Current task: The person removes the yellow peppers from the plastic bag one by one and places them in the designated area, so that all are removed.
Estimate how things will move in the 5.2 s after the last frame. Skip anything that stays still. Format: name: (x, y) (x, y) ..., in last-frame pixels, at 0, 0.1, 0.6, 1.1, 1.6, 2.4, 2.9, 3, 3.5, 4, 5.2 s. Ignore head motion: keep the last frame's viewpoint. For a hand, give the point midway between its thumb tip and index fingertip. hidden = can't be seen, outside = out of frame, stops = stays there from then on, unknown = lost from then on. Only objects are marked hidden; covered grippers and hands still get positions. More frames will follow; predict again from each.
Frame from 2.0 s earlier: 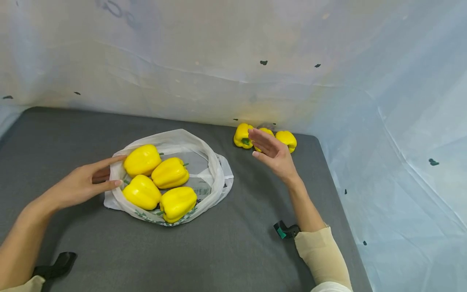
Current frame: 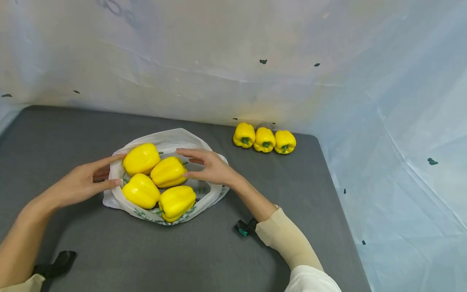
yellow bell pepper: (169, 173) (169, 173) (168, 173) (170, 173) (180, 165) (203, 157) (217, 155) (221, 156) (234, 156) (239, 156) (241, 152)
right hand: (177, 165) (175, 165) (169, 167) (169, 169) (180, 162) (205, 154) (218, 153) (222, 153) (233, 154) (239, 154) (241, 149)

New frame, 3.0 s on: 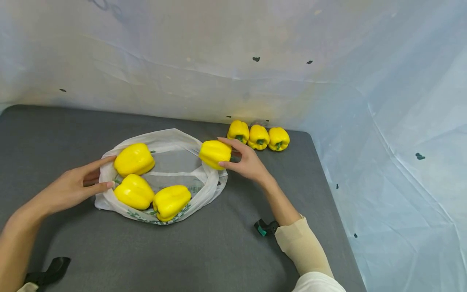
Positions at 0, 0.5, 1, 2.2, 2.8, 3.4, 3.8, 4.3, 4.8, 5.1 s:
yellow bell pepper: (215, 155) (228, 155) (234, 155) (236, 151) stops
right hand: (216, 152) (228, 152) (233, 152) (236, 147) (238, 146) (238, 145) (230, 149) (216, 162) (199, 173) (191, 181)

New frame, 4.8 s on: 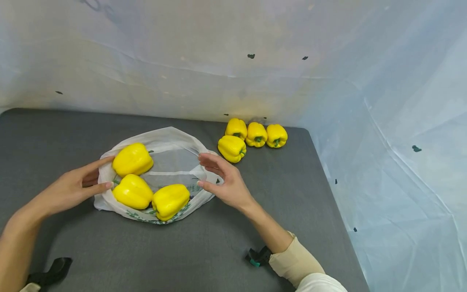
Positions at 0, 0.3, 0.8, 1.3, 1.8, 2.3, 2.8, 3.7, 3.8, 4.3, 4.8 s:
yellow bell pepper: (171, 201) (171, 201) (171, 201) (171, 201) (168, 200) (167, 200) (169, 196) (192, 177) (195, 176) (213, 169) (230, 164)
right hand: (197, 171) (188, 179) (179, 189) (175, 193) (168, 195) (163, 196) (166, 194) (190, 176) (194, 175) (211, 169) (229, 164)

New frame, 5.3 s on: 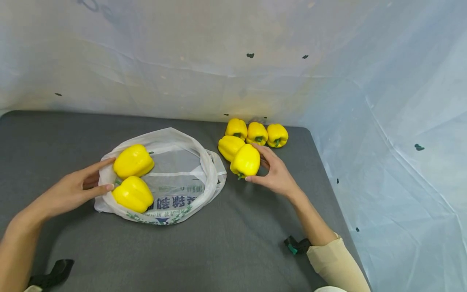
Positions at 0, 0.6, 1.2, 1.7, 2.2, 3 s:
yellow bell pepper: (245, 161) (258, 157) (258, 157) (256, 156) stops
right hand: (246, 161) (260, 156) (260, 156) (259, 154) (260, 153) (262, 144)

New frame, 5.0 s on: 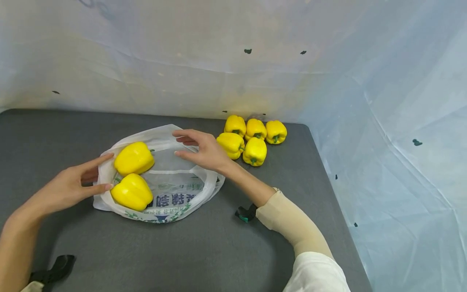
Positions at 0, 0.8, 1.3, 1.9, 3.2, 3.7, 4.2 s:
yellow bell pepper: (134, 159) (134, 159) (133, 157) (131, 156) (147, 147) (159, 140) (175, 134)
right hand: (171, 145) (143, 153) (132, 153) (123, 153) (138, 144) (152, 138) (167, 133)

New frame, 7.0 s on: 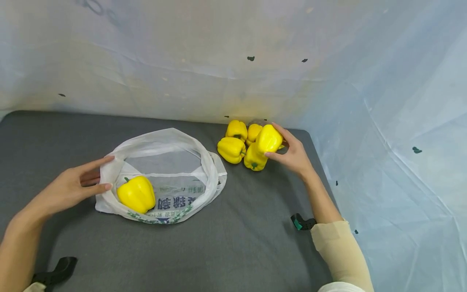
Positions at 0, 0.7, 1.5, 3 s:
yellow bell pepper: (269, 140) (281, 149) (280, 158) (277, 162)
right hand: (266, 139) (281, 147) (279, 158) (278, 154)

